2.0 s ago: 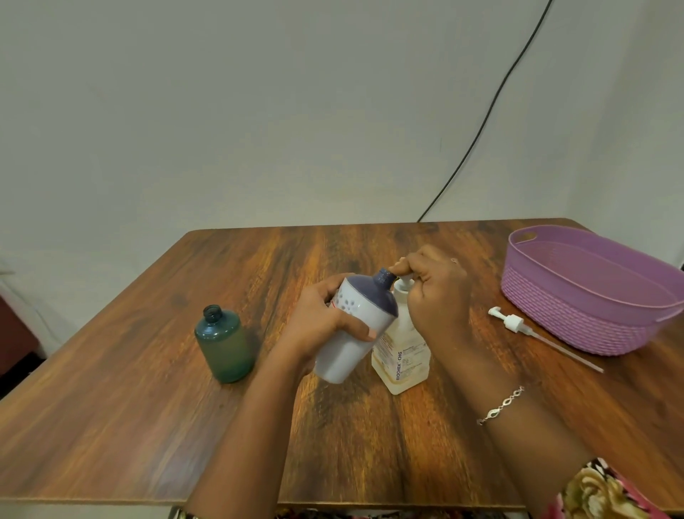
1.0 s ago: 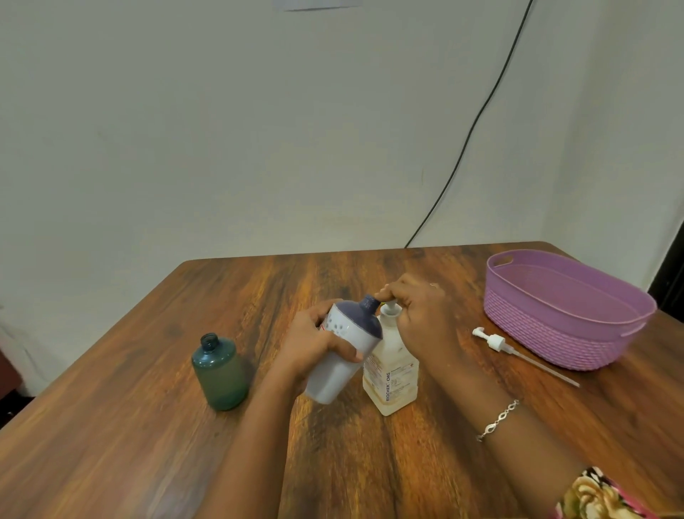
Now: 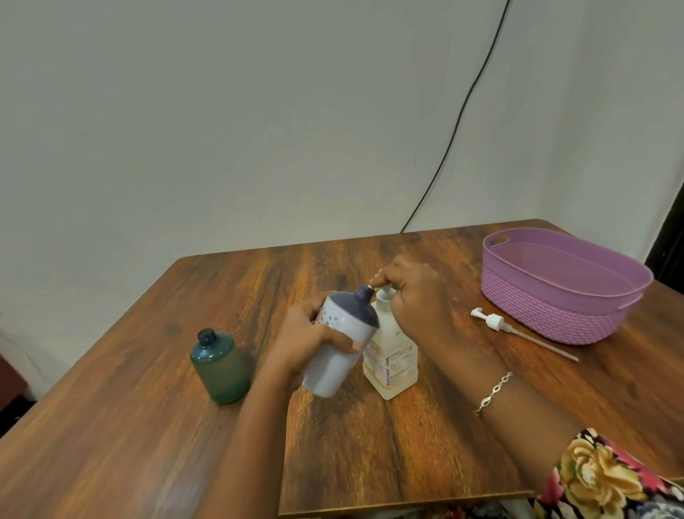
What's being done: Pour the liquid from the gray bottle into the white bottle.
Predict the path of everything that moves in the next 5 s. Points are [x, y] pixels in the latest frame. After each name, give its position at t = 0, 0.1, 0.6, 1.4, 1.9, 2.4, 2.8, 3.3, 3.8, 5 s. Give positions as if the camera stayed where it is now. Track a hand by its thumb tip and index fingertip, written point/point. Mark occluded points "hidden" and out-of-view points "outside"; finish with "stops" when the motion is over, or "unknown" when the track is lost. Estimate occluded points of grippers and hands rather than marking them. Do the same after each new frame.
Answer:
right hand: [395, 281]/[374, 283] [395, 282]/[374, 282] [392, 280]/[374, 282] [396, 278]/[377, 281] [393, 280]/[376, 285] [393, 284]/[375, 287] [392, 282]/[372, 280] [394, 284]/[371, 280] [394, 274]/[373, 276] [400, 277]/[374, 268]

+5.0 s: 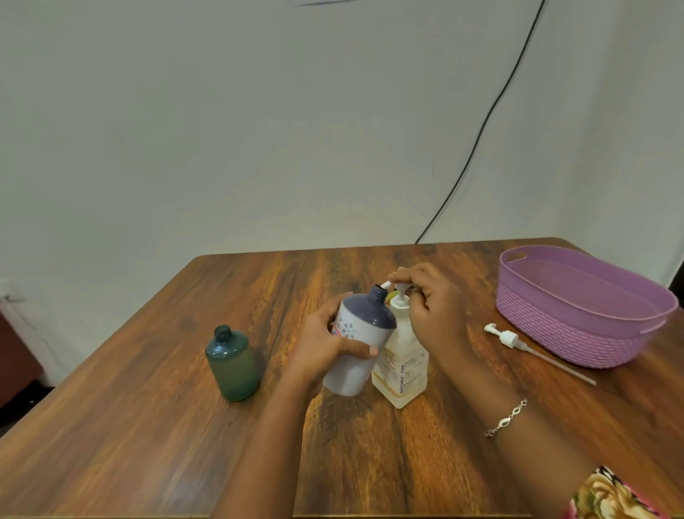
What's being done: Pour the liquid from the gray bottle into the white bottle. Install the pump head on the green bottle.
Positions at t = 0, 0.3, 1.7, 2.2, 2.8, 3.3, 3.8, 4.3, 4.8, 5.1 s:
gray bottle with dark purple top: [359, 341] [357, 343] [297, 345] [297, 353] stops
left hand: [378, 352]/[362, 301] [376, 358]/[361, 302] [309, 358]/[287, 314] [307, 362]/[285, 323] [300, 366]/[279, 327] [299, 363]/[276, 316] [354, 367]/[340, 321] [359, 302]/[349, 283] [373, 284]/[376, 280] [382, 280]/[383, 274]
right hand: [416, 286]/[391, 275] [408, 292]/[393, 266] [291, 353]/[310, 311] [290, 357]/[310, 321] [286, 366]/[306, 327] [305, 362]/[315, 328] [364, 366]/[360, 352] [441, 339]/[439, 335] [432, 291]/[432, 290] [421, 289]/[422, 287]

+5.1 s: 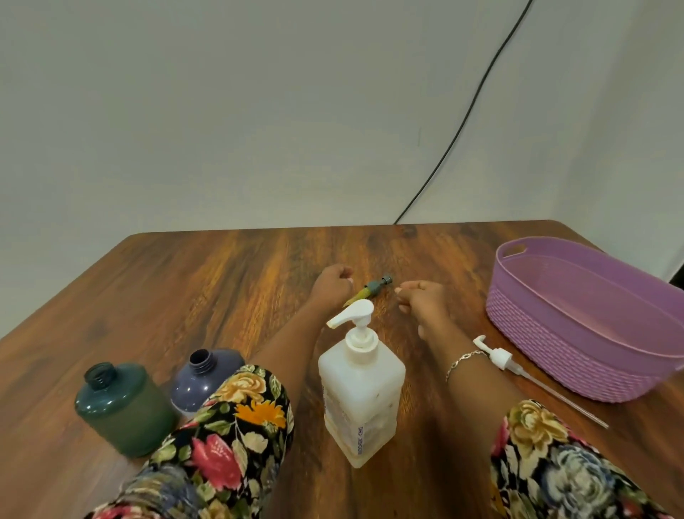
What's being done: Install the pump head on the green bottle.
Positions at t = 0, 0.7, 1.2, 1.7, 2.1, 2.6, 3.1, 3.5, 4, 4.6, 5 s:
green pump head with yellow tube: [368, 290] [380, 284] [379, 247] [289, 211] [82, 214] [26, 303] [44, 333] [92, 362] [92, 364] [97, 358] [105, 356]
left hand: [348, 279]/[350, 270] [366, 293]/[367, 278] [348, 267]/[360, 236] [229, 243]/[241, 200] [67, 334]/[54, 308] [141, 385]/[116, 356] [144, 387]/[121, 356] [141, 391]/[118, 360] [138, 390]/[118, 361] [137, 392]/[114, 366] [134, 393]/[116, 362]
right hand: [396, 291]/[399, 288] [379, 291]/[386, 281] [373, 251]/[392, 236] [288, 208]/[302, 173] [91, 211]/[89, 157] [26, 306]/[30, 259] [44, 331]/[38, 288] [91, 378]/[91, 343] [92, 374]/[85, 342] [88, 376]/[93, 328] [69, 377]/[103, 348]

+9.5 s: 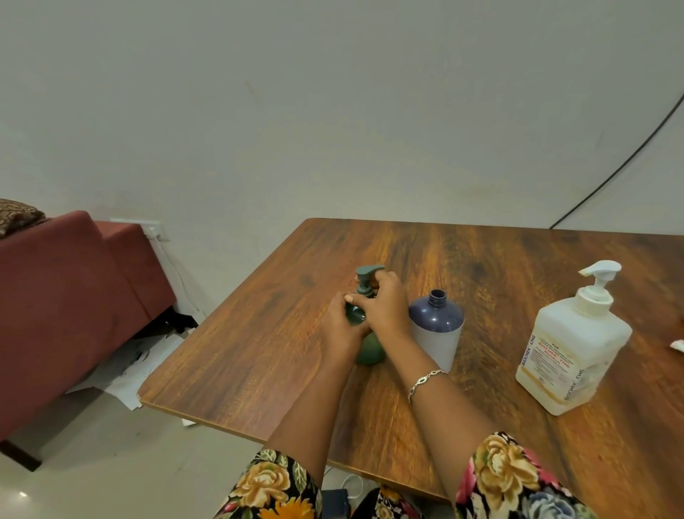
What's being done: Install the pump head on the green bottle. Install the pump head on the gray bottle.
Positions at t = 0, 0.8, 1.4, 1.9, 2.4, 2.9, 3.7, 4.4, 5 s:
white pump head with clear tube: [679, 347] [679, 347] [679, 347] [679, 347] [679, 347] outside outside outside [565, 348]
left hand: [374, 314]/[361, 301] [374, 315]/[362, 297] [393, 322]/[358, 286] [511, 392]/[489, 330] outside outside outside outside [483, 334]/[426, 297]
right hand: [348, 292]/[361, 278] [357, 300]/[357, 283] [396, 314]/[386, 287] [501, 371]/[492, 339] outside outside outside outside [554, 352]/[580, 324]

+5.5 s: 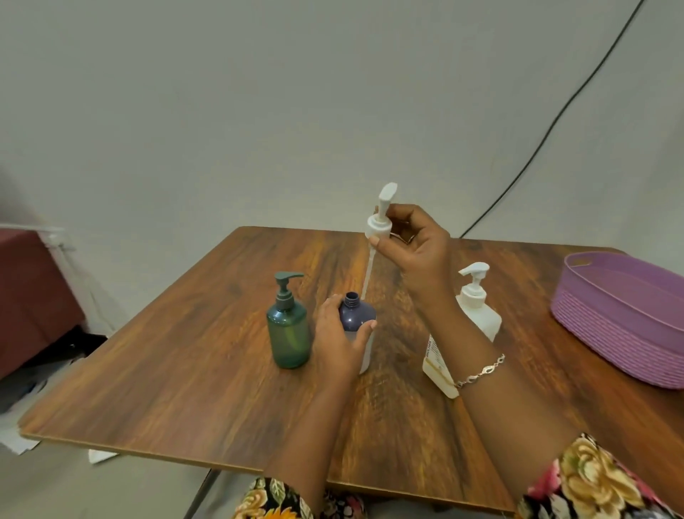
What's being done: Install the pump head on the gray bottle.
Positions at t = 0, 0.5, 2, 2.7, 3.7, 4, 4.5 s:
white pump head with clear tube: [375, 242] [359, 273] [351, 294] stops
right hand: [370, 235]/[381, 211] [354, 266]/[360, 251] [333, 303]/[349, 275] [341, 301]/[345, 285] [347, 300]/[343, 282] [347, 300]/[348, 280] [348, 306]/[345, 283]

